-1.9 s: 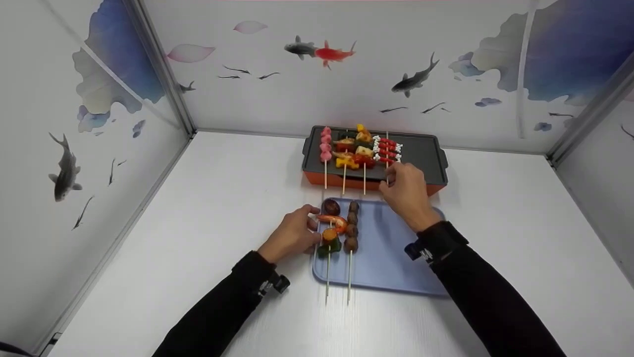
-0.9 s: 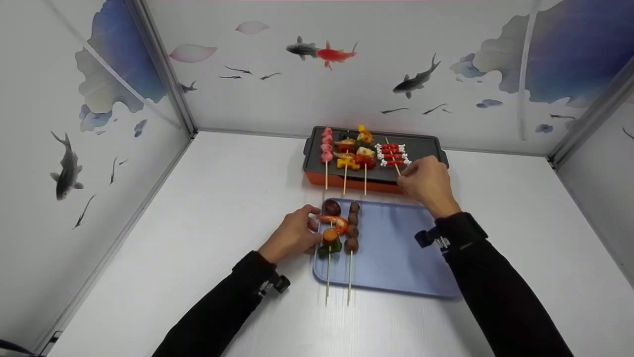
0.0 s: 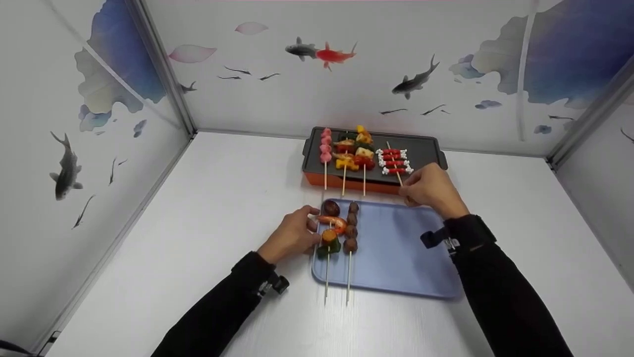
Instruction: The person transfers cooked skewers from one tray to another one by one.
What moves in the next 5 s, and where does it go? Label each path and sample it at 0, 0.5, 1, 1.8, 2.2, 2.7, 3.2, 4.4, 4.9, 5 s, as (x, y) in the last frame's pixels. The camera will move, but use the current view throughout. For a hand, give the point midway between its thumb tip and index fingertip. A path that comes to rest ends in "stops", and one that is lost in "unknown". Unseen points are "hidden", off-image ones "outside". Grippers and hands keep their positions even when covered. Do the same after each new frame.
red and white sausage skewer: (394, 163) (395, 165) (396, 164) (403, 163) (402, 167) (401, 173) (398, 183) (387, 208) (381, 215) (381, 216)
right hand: (405, 194) (402, 197) (402, 198) (408, 200) (406, 206) (405, 214) (404, 227) (394, 255) (390, 263) (390, 263)

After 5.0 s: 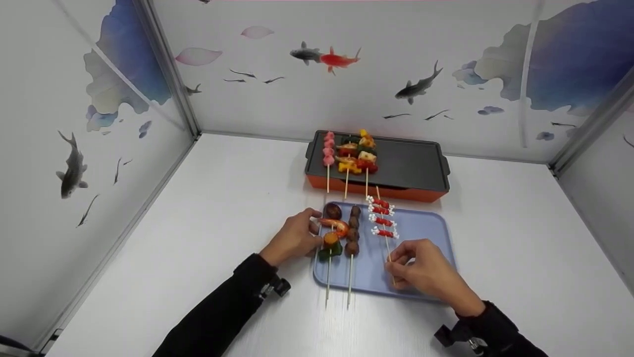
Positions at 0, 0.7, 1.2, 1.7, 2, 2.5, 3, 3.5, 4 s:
red and white sausage skewer: (382, 220) (377, 226) (373, 232) (370, 236) stops
right hand: (391, 267) (386, 274) (382, 278) (375, 280) (372, 280) (370, 280) (371, 278) (373, 273) (382, 255)

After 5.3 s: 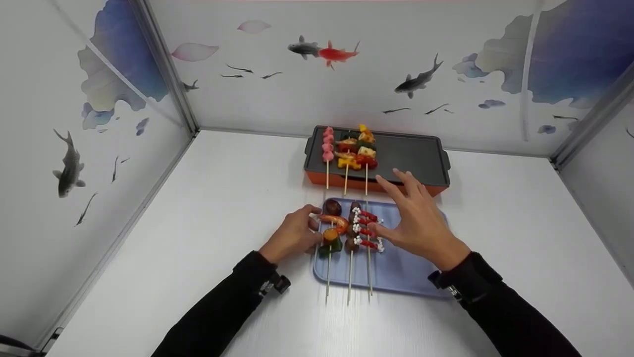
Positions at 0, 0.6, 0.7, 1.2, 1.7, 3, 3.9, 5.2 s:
tofu and pepper skewer: (367, 149) (367, 149) (367, 149) (367, 149) (366, 149) (373, 150) (381, 159) (395, 167)
right hand: (379, 203) (365, 187) (363, 186) (362, 186) (365, 189) (390, 178) (394, 192) (403, 209)

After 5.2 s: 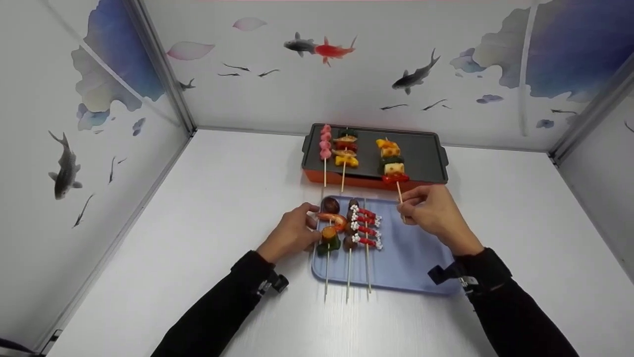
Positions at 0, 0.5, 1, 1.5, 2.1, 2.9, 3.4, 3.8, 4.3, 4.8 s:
tofu and pepper skewer: (392, 164) (397, 176) (398, 185) (401, 194) (400, 206) (396, 221) (394, 224) (392, 226) stops
right hand: (401, 206) (406, 221) (408, 232) (411, 246) (414, 260) (409, 273) (408, 275) (405, 278) (401, 279) (398, 279)

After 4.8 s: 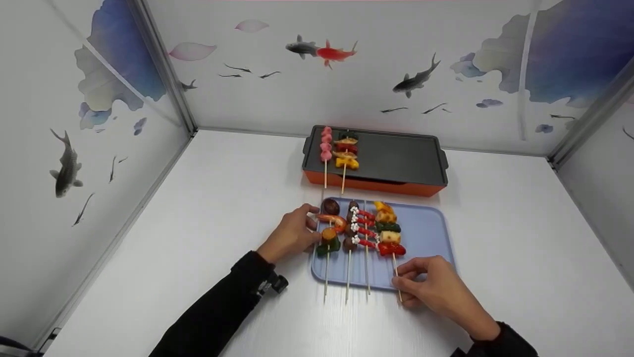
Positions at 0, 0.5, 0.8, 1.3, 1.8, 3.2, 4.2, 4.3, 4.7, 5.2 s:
right hand: (397, 281) (397, 281) (397, 279) (406, 265) (407, 233) (362, 182) (340, 182) stops

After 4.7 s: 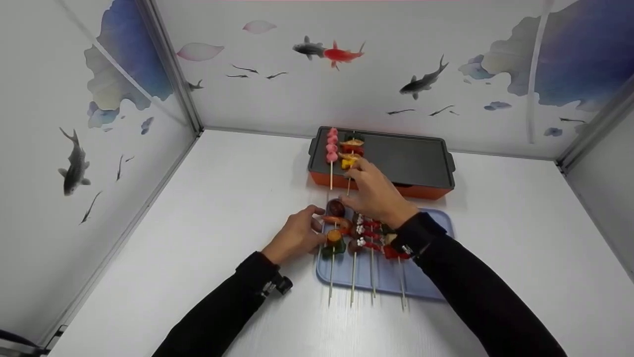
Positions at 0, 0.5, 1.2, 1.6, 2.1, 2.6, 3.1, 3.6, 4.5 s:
meat slice and pepper skewer: (352, 152) (352, 152) (354, 151) (356, 152) (359, 156) (363, 159) (367, 162) (378, 160) (394, 172)
right hand: (347, 189) (349, 187) (361, 180) (365, 182) (371, 187) (375, 194) (379, 196) (389, 197) (405, 219)

